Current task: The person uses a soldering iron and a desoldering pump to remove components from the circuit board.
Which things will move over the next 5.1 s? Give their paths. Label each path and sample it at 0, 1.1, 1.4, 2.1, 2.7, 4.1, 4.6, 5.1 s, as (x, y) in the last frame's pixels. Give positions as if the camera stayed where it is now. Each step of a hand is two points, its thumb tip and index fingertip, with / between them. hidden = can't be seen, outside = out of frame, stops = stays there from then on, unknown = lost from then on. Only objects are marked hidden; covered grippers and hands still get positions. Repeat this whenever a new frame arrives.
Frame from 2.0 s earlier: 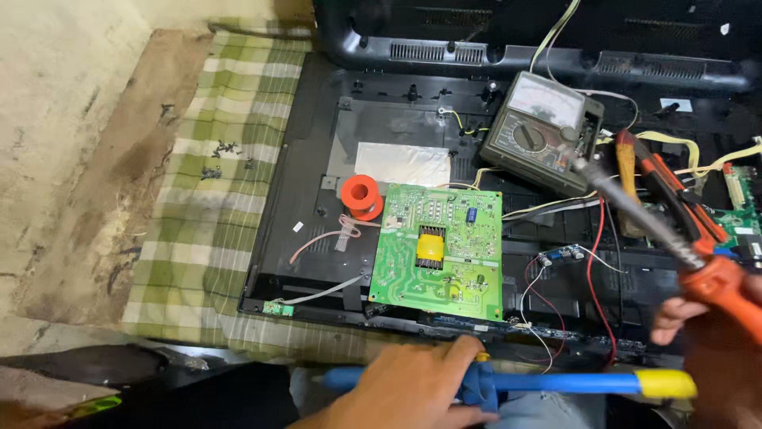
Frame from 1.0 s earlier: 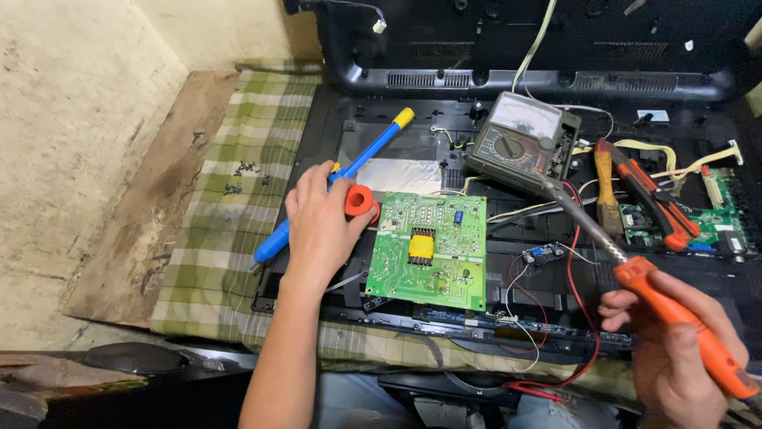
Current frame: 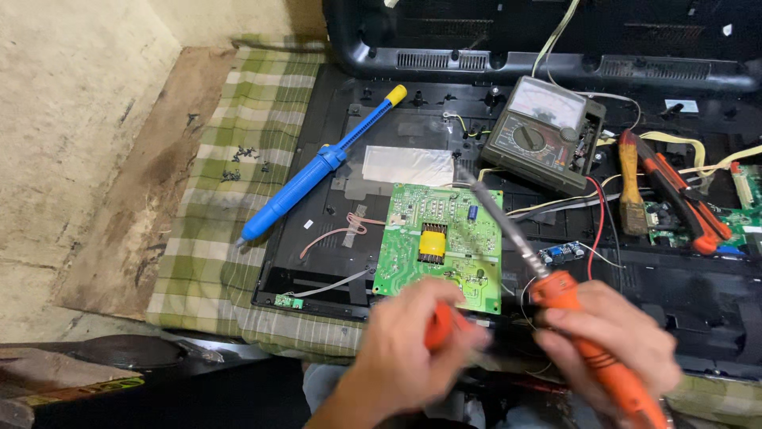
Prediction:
orange-handled soldering iron: (555, 291) (556, 289) (554, 288) (670, 320) (594, 308) (546, 296) (542, 297) (560, 296)
orange solder wire spool: (445, 328) (435, 241) (439, 240) (376, 189) (432, 230) (444, 238) (451, 239) (373, 185)
left hand: (460, 316)/(457, 299) (433, 240)/(432, 228) (434, 242)/(435, 228) (390, 172)/(365, 148) (433, 234)/(429, 220) (439, 244)/(440, 220) (441, 245)/(445, 222) (389, 182)/(371, 177)
right hand: (547, 345)/(553, 316) (578, 303)/(579, 282) (577, 302)/(577, 282) (718, 357)/(709, 316) (624, 330)/(625, 302) (561, 314)/(563, 290) (556, 311)/(555, 290) (577, 315)/(579, 289)

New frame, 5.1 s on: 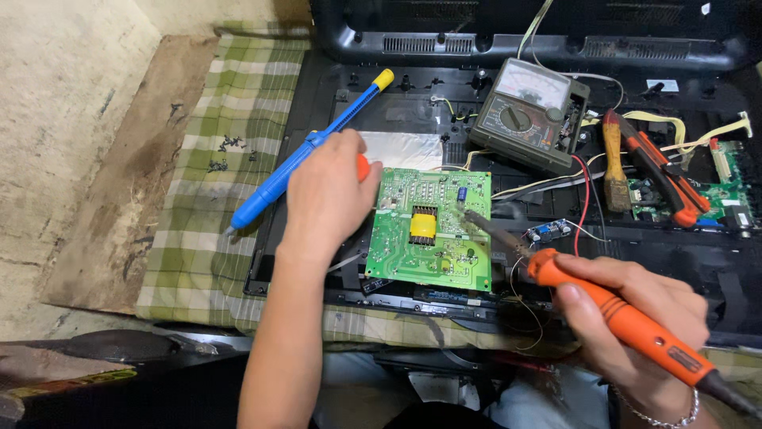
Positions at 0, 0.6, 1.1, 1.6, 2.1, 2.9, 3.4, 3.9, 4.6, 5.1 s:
orange-handled soldering iron: (548, 267) (529, 267) (747, 275) (682, 292) (528, 333) (559, 263) (540, 264) (543, 261) (542, 264) (680, 249)
blue and yellow desoldering pump: (314, 142) (314, 142) (310, 141) (478, 381) (525, 401) (315, 163) (293, 125) (335, 133) (343, 147) (478, 368)
orange solder wire spool: (362, 168) (342, 180) stops
left hand: (378, 165)/(360, 160) (350, 155)/(329, 151) (300, 172)/(286, 152) (459, 401)/(448, 368) (499, 407)/(489, 363) (356, 178)/(358, 184) (258, 138)/(295, 86) (323, 139)/(332, 103) (335, 143)/(344, 121) (496, 408)/(482, 349)
right hand: (564, 284)/(565, 260) (547, 279)/(546, 261) outside/(756, 276) (746, 401)/(738, 320) outside/(526, 359) (587, 285)/(581, 257) (570, 282)/(562, 261) (572, 277)/(563, 259) (574, 277)/(561, 258) (716, 265)/(720, 271)

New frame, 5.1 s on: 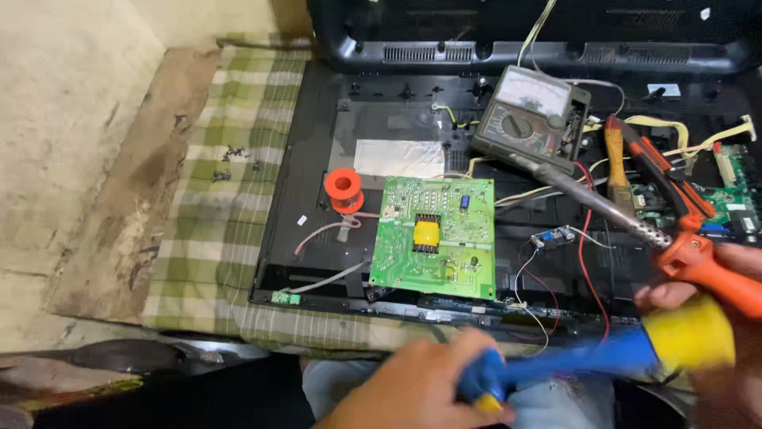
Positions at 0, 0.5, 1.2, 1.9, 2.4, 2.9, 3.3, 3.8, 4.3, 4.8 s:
orange-handled soldering iron: (687, 256) (559, 319) (550, 288) (543, 284) (541, 283) (635, 285) (612, 282) (499, 247) (589, 258) (568, 308)
blue and yellow desoldering pump: (486, 379) (541, 396) (292, 161) (317, 169) (337, 171) (228, 213) (309, 201) (324, 193) (263, 206) (263, 206)
left hand: (505, 420)/(490, 360) (519, 391)/(518, 361) (274, 182)/(292, 124) (307, 182)/(314, 140) (333, 179)/(334, 144) (210, 233)/(256, 168) (336, 203)/(293, 179) (361, 207)/(315, 165) (431, 188)/(417, 179) (429, 177)/(421, 162)
right hand: (724, 272)/(728, 279) (627, 375)/(577, 340) (583, 324)/(576, 292) (576, 315)/(567, 286) (574, 314)/(564, 286) (691, 336)/(662, 285) (650, 342)/(645, 285) (478, 302)/(486, 268) (574, 314)/(582, 278) (591, 348)/(595, 311)

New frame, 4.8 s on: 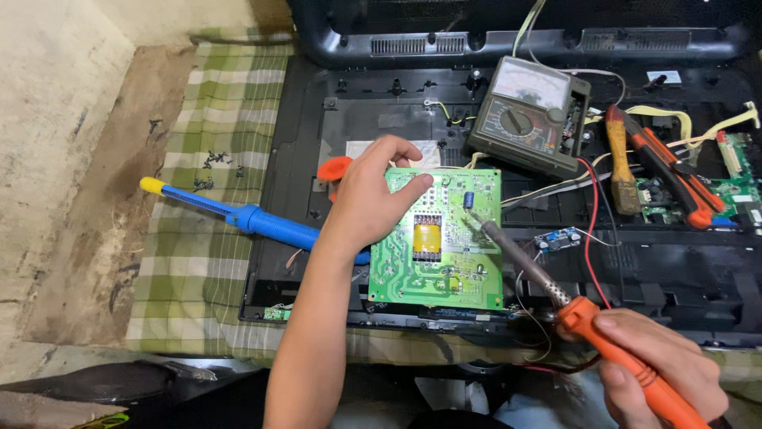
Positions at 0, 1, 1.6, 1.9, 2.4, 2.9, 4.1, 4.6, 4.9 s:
orange-handled soldering iron: (580, 317) (546, 320) (536, 326) (553, 315) (550, 319) (551, 311) (555, 311) (569, 311) (607, 316)
left hand: (426, 179)/(417, 164) (422, 179)/(414, 146) (424, 182)/(415, 155) (422, 182)/(413, 152) (422, 182)/(413, 150) (422, 182)/(413, 150) (424, 182)/(414, 152) (423, 183)/(414, 155) (410, 173)/(407, 148)
right hand: (608, 360)/(609, 319) (567, 358)/(557, 334) (555, 353)/(548, 335) (577, 351)/(573, 318) (575, 353)/(571, 322) (578, 342)/(573, 316) (583, 346)/(576, 318) (602, 352)/(591, 307) (649, 363)/(630, 312)

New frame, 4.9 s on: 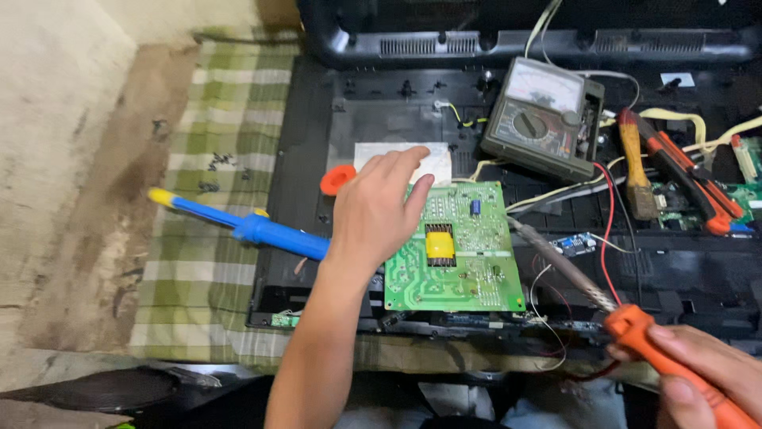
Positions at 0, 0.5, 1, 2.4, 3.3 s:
orange-handled soldering iron: (630, 325) (650, 309) (532, 193) (586, 219) (588, 295)
orange solder wire spool: (338, 181) (364, 188) (446, 243) (423, 225) (437, 237)
left hand: (425, 177)/(422, 151) (386, 181)/(367, 176) (447, 218)/(456, 230) (447, 205)/(445, 206) (448, 211)/(436, 231)
right hand: (676, 375)/(654, 321) (691, 366)/(663, 311) (510, 253)/(521, 221) (568, 271)/(581, 247) (623, 317)/(612, 287)

